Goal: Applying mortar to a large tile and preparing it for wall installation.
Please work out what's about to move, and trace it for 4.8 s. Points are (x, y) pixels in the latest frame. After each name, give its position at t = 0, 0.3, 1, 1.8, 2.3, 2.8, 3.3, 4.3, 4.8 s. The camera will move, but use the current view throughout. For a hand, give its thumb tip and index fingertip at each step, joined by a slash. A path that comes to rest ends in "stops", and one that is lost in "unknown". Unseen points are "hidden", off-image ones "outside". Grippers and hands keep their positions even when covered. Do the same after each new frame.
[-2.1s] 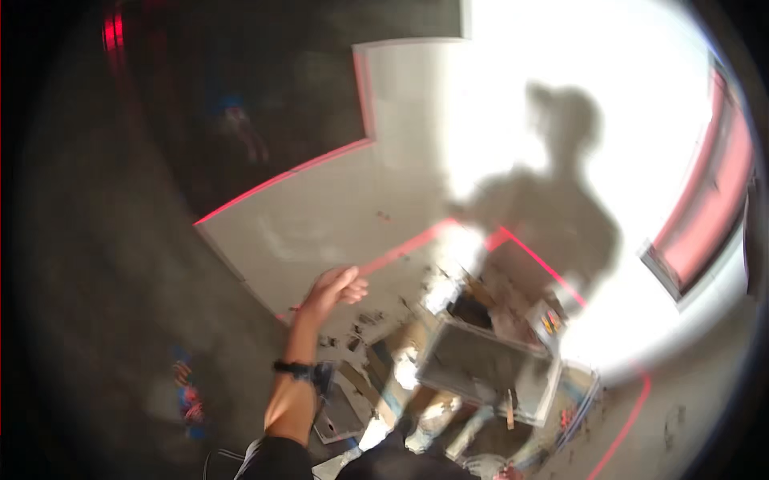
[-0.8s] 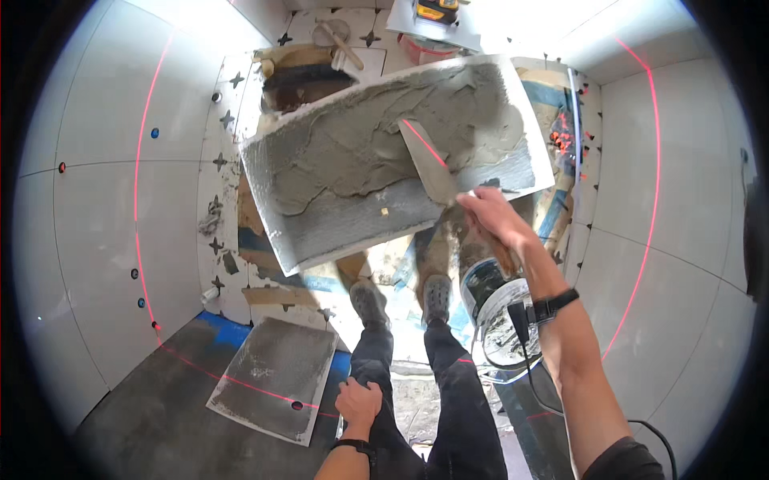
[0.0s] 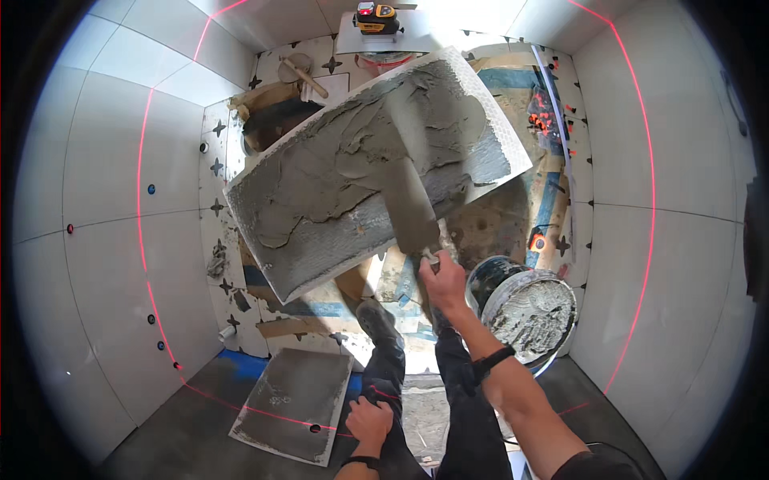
wooden-handled trowel: (415, 218) (410, 229) (487, 213) (572, 330) (527, 355) (523, 344) (529, 352) (453, 177) (546, 364)
left hand: (379, 403)/(364, 404) (381, 415)/(367, 416) (377, 408)/(362, 409) (370, 399)/(357, 398) (368, 392)/(351, 388) (372, 385)/(353, 382) (374, 390)/(356, 387) (370, 404)/(357, 406) (371, 407)/(358, 408)
right hand: (422, 260)/(434, 258) (411, 267)/(421, 266) (481, 247)/(488, 257) (564, 374)/(574, 377) (516, 377)/(515, 390) (516, 354)/(511, 367) (517, 374)/(515, 384) (470, 244)/(484, 235) (548, 399)/(556, 399)

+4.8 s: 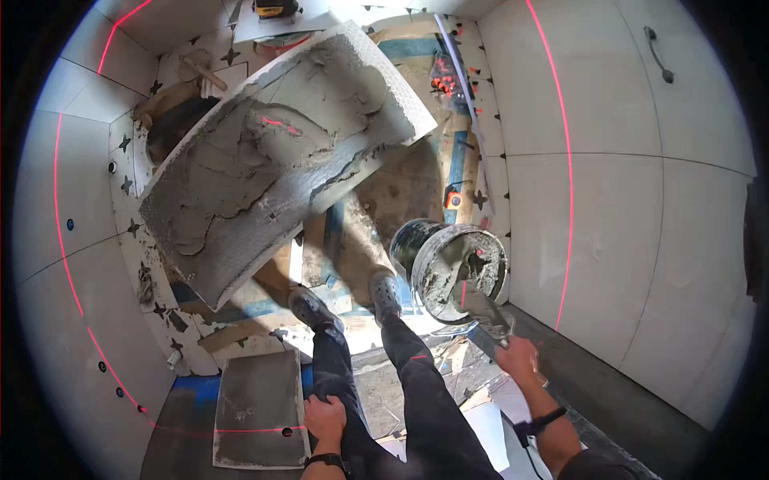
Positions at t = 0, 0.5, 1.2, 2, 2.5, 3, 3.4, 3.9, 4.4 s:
wooden-handled trowel: (487, 314) (447, 306) (441, 296) (466, 305) (486, 308) (295, 176) (281, 149) (290, 162) (231, 197)
left hand: (329, 397)/(317, 401) (333, 390)/(317, 392) (333, 386)/(317, 388) (330, 390)/(315, 393) (327, 392)/(316, 395) (330, 396)/(321, 399) (328, 393)/(321, 397) (312, 388)/(309, 395) (325, 386)/(318, 394)
right hand: (499, 347)/(507, 345) (444, 318)/(447, 328) (434, 315)/(433, 326) (463, 336)/(463, 344) (489, 350)/(492, 359) (328, 220)/(334, 209) (311, 191)/(334, 187) (318, 184)/(324, 180) (246, 215)/(261, 224)

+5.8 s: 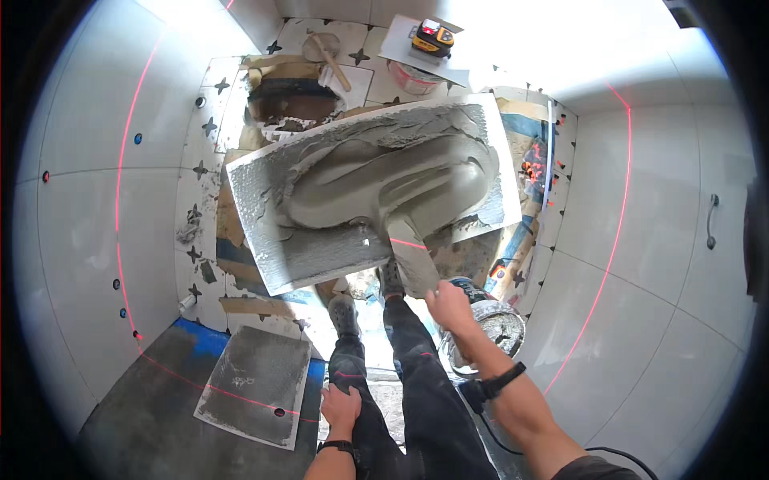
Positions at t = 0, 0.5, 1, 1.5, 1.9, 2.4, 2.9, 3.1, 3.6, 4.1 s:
wooden-handled trowel: (415, 262) (403, 233) (410, 270) (491, 237) (506, 233) (483, 240) (402, 204) (452, 178) (485, 196) (449, 187)
left hand: (352, 388)/(333, 388) (351, 391)/(334, 393) (346, 392)/(330, 392) (343, 386)/(325, 384) (341, 386)/(316, 381) (340, 374)/(307, 363) (331, 352)/(311, 350) (327, 350)/(310, 350) (323, 348)/(309, 349) (320, 345)/(306, 346)
right hand: (429, 291)/(441, 293) (434, 259)/(436, 259) (431, 297)/(439, 297) (487, 264)/(490, 268) (503, 260)/(506, 263) (477, 265)/(476, 269) (430, 228)/(434, 221) (457, 209)/(461, 206) (485, 229)/(488, 227) (443, 208)/(439, 214)

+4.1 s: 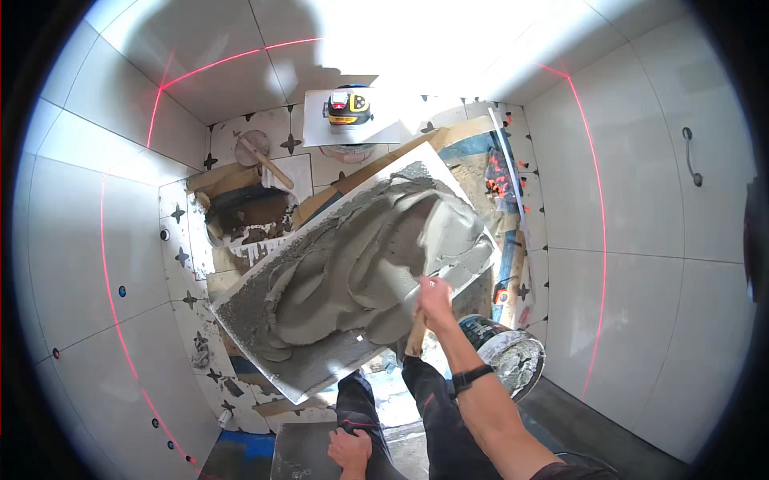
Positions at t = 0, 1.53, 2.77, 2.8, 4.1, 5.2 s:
wooden-handled trowel: (418, 254) (340, 303) (329, 331) (338, 326) (276, 331) (329, 319)
left hand: (355, 432)/(343, 436) (361, 432)/(349, 436) (346, 459)/(343, 462) (347, 459)/(343, 462) (359, 457)/(356, 459) (355, 458)/(352, 460)
right hand: (419, 279)/(418, 283) (375, 318)/(383, 314) (348, 355)/(358, 349) (359, 352)/(370, 346) (299, 352)/(311, 347) (361, 333)/(369, 331)

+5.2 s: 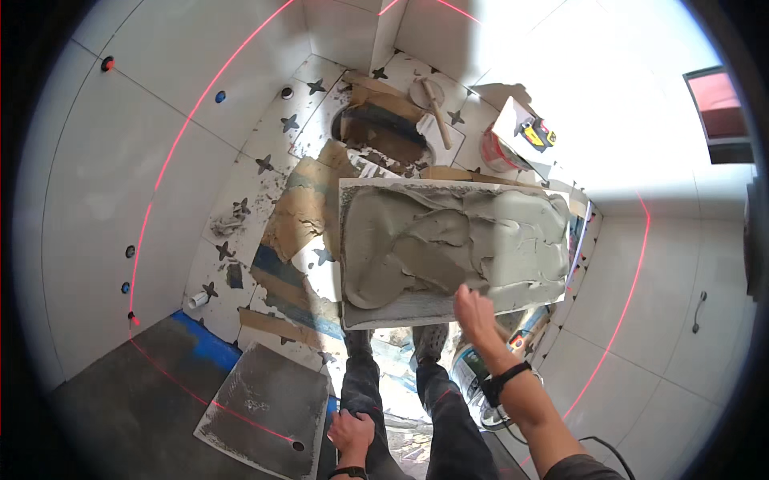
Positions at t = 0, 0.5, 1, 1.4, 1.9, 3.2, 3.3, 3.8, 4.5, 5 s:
wooden-handled trowel: (435, 269) (400, 246) (383, 254) (430, 308) (453, 310) (522, 305) (533, 318) (559, 300) (546, 292) (555, 273)
left hand: (357, 416)/(345, 417) (353, 415)/(340, 415) (355, 415)/(342, 416) (355, 418)/(341, 417) (359, 423)/(344, 422) (372, 398)/(354, 391) (371, 391)/(352, 382) (409, 401)/(374, 370) (443, 420)/(400, 391) (438, 421)/(395, 392)
right hand: (458, 295)/(464, 298) (400, 276)/(406, 279) (401, 284)/(406, 287) (441, 339)/(451, 343) (453, 339)/(455, 345) (509, 326)/(505, 334) (518, 331)/(512, 339) (562, 319)/(557, 328) (543, 317)/(540, 319) (561, 289)/(554, 296)

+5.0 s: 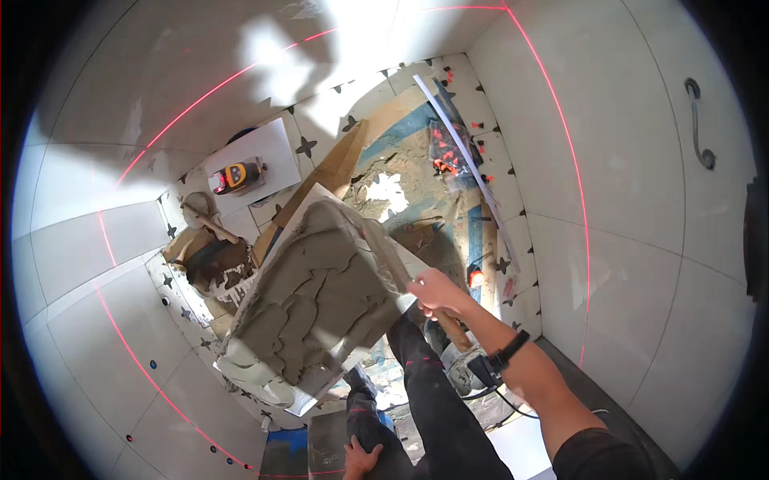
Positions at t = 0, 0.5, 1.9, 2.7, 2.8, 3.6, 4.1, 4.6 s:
wooden-handled trowel: (396, 268) (418, 239) (370, 219) (423, 216) (435, 225) (406, 215) (396, 203) (393, 185)
left hand: (384, 446)/(349, 436) (396, 444)/(360, 438) (409, 440)/(374, 436) (350, 252)/(346, 238) (371, 221)/(367, 209) (302, 197)/(307, 192) stops
right hand: (415, 282)/(418, 291) (448, 252)/(457, 250) (404, 209)/(410, 206) (443, 242)/(450, 246) (449, 254)/(455, 258) (439, 242)/(445, 232) (428, 225)/(430, 219) (418, 217)/(419, 207)

